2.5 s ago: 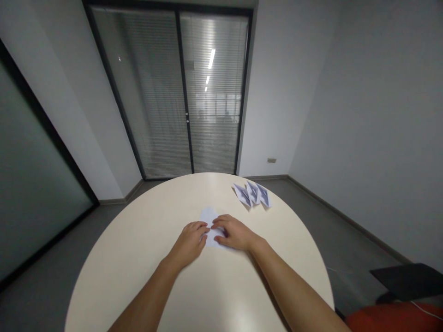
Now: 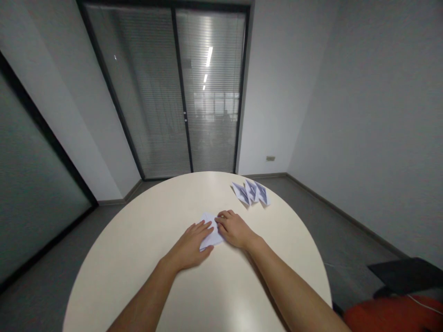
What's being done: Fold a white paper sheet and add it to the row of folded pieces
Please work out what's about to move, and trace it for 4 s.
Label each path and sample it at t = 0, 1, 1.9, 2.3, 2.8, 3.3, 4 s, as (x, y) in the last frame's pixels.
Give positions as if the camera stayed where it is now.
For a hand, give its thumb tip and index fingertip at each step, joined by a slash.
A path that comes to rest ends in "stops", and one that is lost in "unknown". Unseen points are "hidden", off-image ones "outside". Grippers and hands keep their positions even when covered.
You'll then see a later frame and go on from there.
left hand: (211, 247)/(215, 229) (211, 241)/(211, 224) (209, 240)/(211, 226) (207, 237)/(210, 228) (201, 230)/(204, 231) (197, 232)/(205, 226) (209, 239)/(214, 231)
right hand: (218, 224)/(214, 223) (213, 230)/(210, 223) (214, 240)/(209, 229) (218, 233)/(215, 234) (222, 224)/(217, 225) (225, 223)/(216, 220) (235, 217)/(226, 213)

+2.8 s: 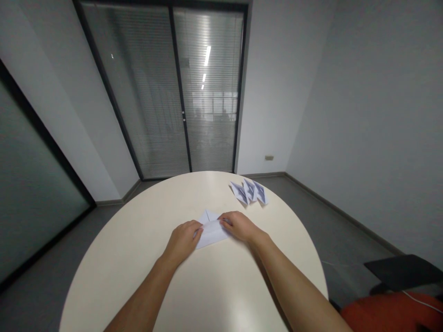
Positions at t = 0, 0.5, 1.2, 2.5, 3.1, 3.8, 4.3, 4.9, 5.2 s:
left hand: (201, 229)/(204, 230) (197, 231)/(205, 224) (209, 238)/(214, 230) (207, 233)/(211, 224) (207, 233)/(213, 224) (206, 230)/(206, 222) (207, 233)/(207, 227) (200, 233)/(208, 230) (210, 237)/(209, 231)
right hand: (222, 222)/(217, 224) (225, 221)/(216, 219) (235, 216)/(226, 212) (216, 228)/(213, 224) (216, 226)/(214, 226) (216, 224)/(222, 231) (219, 223)/(216, 225) (226, 222)/(217, 217) (224, 221)/(216, 219)

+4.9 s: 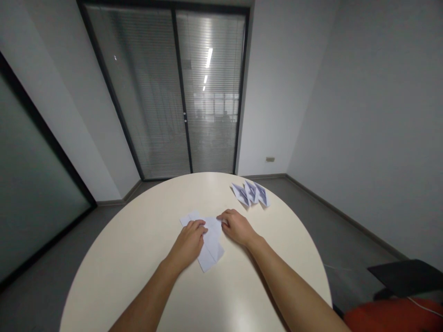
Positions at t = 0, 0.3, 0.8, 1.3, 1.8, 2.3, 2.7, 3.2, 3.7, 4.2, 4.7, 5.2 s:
white paper sheet: (205, 236) (204, 234) (206, 228) (211, 221) (211, 217) (209, 221) (210, 228) (213, 237) (214, 241) (207, 227) (203, 225) (200, 225)
left hand: (200, 235)/(208, 232) (210, 239)/(209, 233) (208, 243)/(212, 233) (202, 232)/(211, 229) (195, 222)/(197, 220) (192, 219)/(191, 215) (195, 230)/(196, 224) (207, 244)/(214, 232) (207, 241)/(215, 231) (204, 234)/(207, 225) (203, 233)/(200, 223) (203, 234)/(196, 223)
right hand: (226, 224)/(217, 219) (224, 223)/(216, 220) (222, 228)/(220, 227) (223, 226)/(216, 223) (225, 217)/(221, 211) (225, 212)/(226, 202) (231, 221)/(226, 207) (229, 221)/(221, 212) (217, 229)/(213, 221) (215, 229)/(210, 226) (216, 231)/(211, 234) (217, 237)/(211, 236)

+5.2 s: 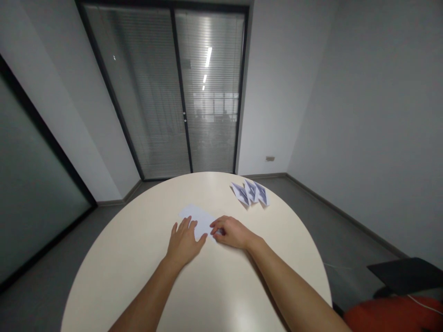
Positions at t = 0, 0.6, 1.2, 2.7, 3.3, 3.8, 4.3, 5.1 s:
white paper sheet: (200, 225) (200, 225) (200, 225) (200, 224) (200, 224) (202, 225) (204, 227) (219, 245)
left hand: (203, 233)/(196, 223) (203, 233)/(195, 221) (205, 234)/(197, 222) (205, 232)/(197, 222) (206, 232)/(197, 221) (207, 234)/(199, 222) (204, 237)/(203, 222) (211, 261)/(222, 240)
right hand: (217, 237)/(211, 236) (216, 241)/(211, 236) (215, 235)/(211, 234) (215, 231)/(211, 228) (220, 229)/(207, 227) (218, 233)/(211, 227) (217, 235)/(211, 232) (224, 221)/(221, 209)

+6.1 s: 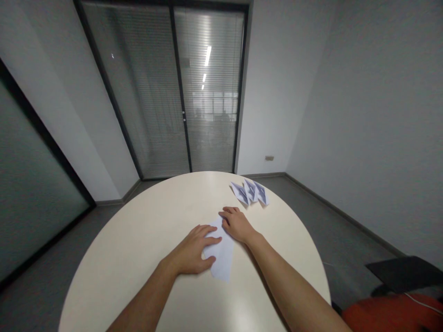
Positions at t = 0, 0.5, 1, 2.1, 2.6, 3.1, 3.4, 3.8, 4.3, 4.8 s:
white paper sheet: (219, 246) (219, 247) (218, 246) (208, 232) (209, 228) (210, 227) (210, 226) stops
left hand: (212, 260)/(222, 240) (211, 260)/(221, 240) (214, 256)/(221, 240) (201, 236)/(203, 224) (202, 231)/(207, 230) (200, 232)/(207, 227) (200, 233)/(207, 227) (201, 235)/(205, 224) (206, 239)/(205, 229) (205, 236)/(205, 230)

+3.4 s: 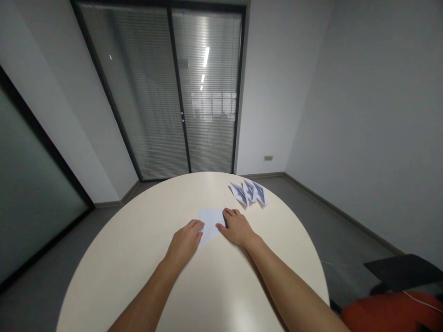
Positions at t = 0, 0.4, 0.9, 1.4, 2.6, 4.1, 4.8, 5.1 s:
left hand: (199, 233)/(205, 227) (199, 234)/(204, 224) (205, 238)/(204, 229) (204, 236)/(204, 230) (193, 228)/(196, 224) (199, 231)/(204, 227) (201, 231)/(198, 224) (200, 233)/(201, 225)
right hand: (218, 224)/(222, 214) (218, 224)/(222, 213) (219, 223)/(222, 215) (217, 222)/(223, 216) (227, 217)/(225, 212) (214, 229)/(211, 223) (213, 237)/(217, 242) (217, 227)/(211, 222)

